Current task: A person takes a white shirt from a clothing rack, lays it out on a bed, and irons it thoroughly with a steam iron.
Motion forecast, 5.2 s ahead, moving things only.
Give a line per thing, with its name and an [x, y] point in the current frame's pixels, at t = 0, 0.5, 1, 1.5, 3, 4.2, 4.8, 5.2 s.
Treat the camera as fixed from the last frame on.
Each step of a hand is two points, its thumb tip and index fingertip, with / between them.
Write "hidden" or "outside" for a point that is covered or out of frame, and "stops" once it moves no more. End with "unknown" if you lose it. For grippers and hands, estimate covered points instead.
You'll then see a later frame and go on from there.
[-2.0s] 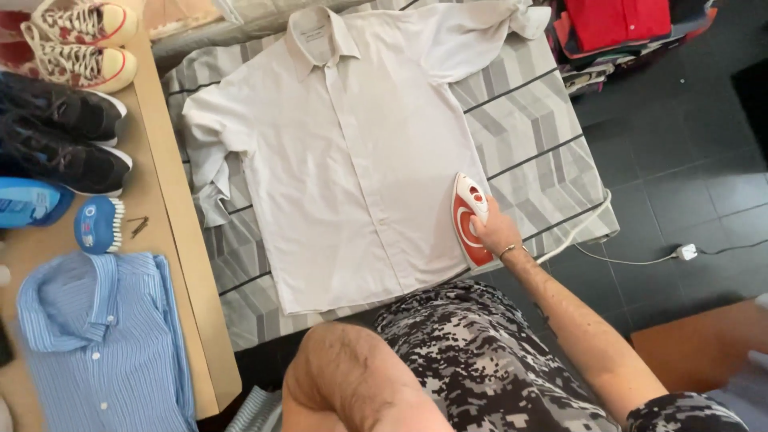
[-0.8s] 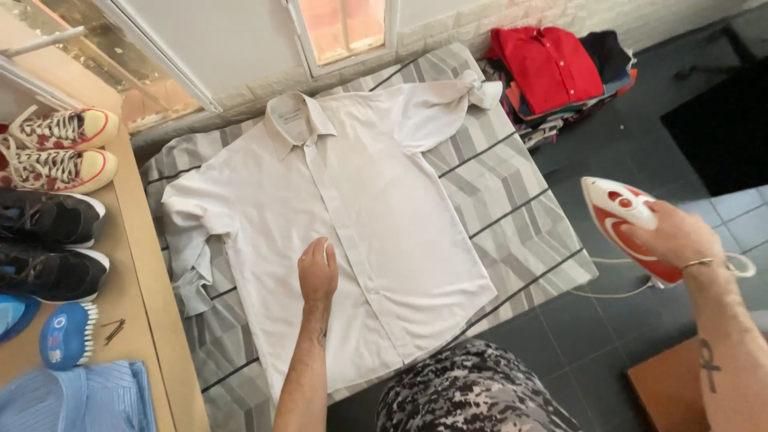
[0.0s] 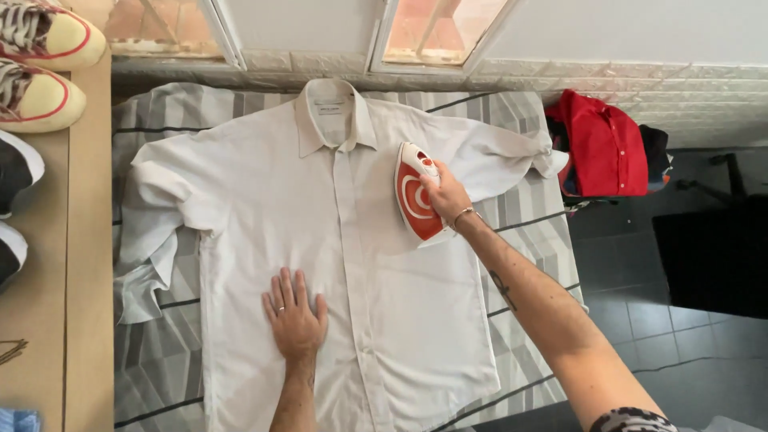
red and white steam iron: [419, 192] [416, 155] [406, 165] [400, 161] [384, 185] [415, 217] [390, 192] [401, 223]
right hand: [425, 177]/[427, 166] [420, 134]/[421, 129] [403, 147]/[407, 133] [388, 150]/[391, 129] [373, 176]/[382, 152] [415, 218]/[410, 189] [385, 183]/[390, 163] [395, 221]/[394, 194]

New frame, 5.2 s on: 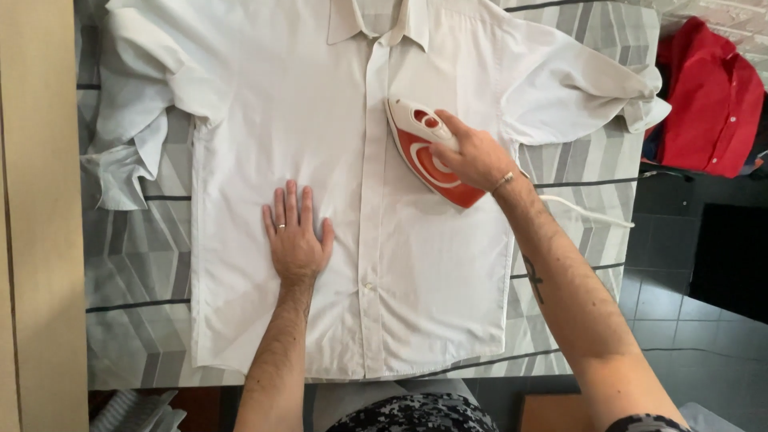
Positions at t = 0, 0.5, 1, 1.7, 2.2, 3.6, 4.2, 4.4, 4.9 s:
red and white steam iron: [436, 154] [455, 281] [453, 329] [472, 387] [471, 341] [457, 352] outside outside outside
left hand: [328, 221]/[309, 188] [333, 227]/[313, 198] [340, 368]/[343, 346] [371, 356]/[356, 349] [387, 384]/[375, 352] [356, 374]/[366, 369] [338, 378]/[364, 360] [340, 380]/[365, 362] [322, 420]/[325, 391]
right hand: [430, 149]/[435, 114] [457, 310]/[429, 277] [447, 358]/[427, 318] [471, 410]/[457, 359] [463, 346]/[468, 302] [457, 372]/[467, 339] outside outside outside

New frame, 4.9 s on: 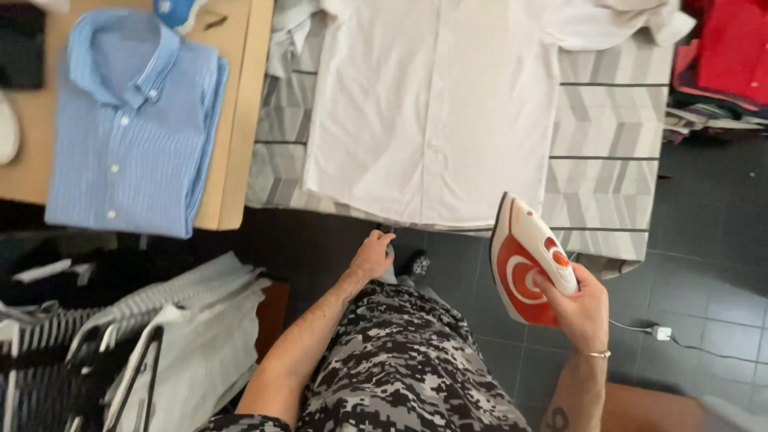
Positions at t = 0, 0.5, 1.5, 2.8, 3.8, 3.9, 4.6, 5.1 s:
red and white steam iron: [532, 262] [427, 209] [348, 145] [354, 194] [341, 155] [339, 159] [340, 177] [367, 152]
left hand: [390, 254]/[393, 237] [320, 211]/[312, 203] [313, 189]/[311, 194] [297, 195]/[294, 188] [306, 189]/[301, 188] [306, 190]/[300, 189] [292, 201]/[291, 193] [315, 184]/[301, 187]
right hand: [534, 279]/[547, 272] [421, 217]/[440, 186] [341, 146]/[352, 125] [352, 201]/[353, 177] [336, 162]/[346, 143] [335, 168]/[342, 147] [332, 193]/[329, 171] [355, 152]/[371, 134]

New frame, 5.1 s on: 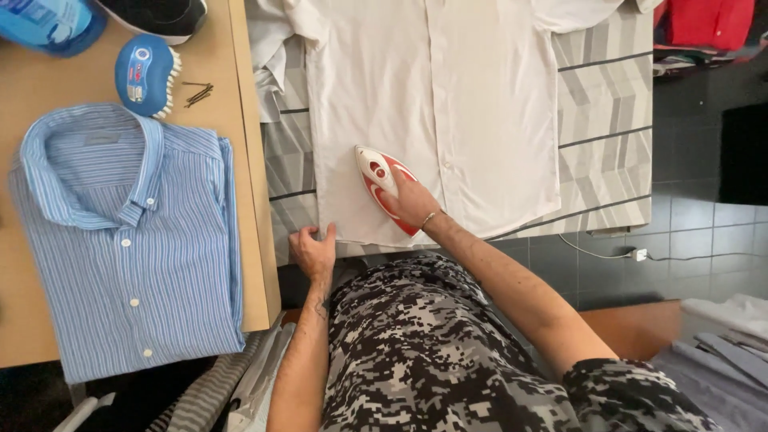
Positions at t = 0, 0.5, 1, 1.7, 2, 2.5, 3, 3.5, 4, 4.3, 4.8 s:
red and white steam iron: [389, 188] [414, 170] [386, 194] [426, 195] [394, 198] [376, 204] [414, 188] [354, 224] [523, 222] [659, 229] [652, 158]
left hand: [331, 225]/[315, 231] [324, 232]/[316, 237] [322, 233]/[314, 237] [320, 236]/[314, 238] [321, 235]/[314, 238] [319, 237]/[312, 239] [319, 237]/[313, 238] [298, 245]/[291, 235] [341, 223]/[346, 206] [375, 226]/[385, 206] [375, 246]/[385, 219]
right hand: [378, 193]/[386, 165] [409, 168]/[429, 154] [377, 192]/[390, 170] [421, 193]/[443, 178] [383, 198]/[400, 177] [365, 206]/[381, 183] [409, 188]/[427, 167] [344, 241]/[338, 211] [531, 236]/[544, 226] [674, 255]/[680, 243] [639, 176]/[654, 163]

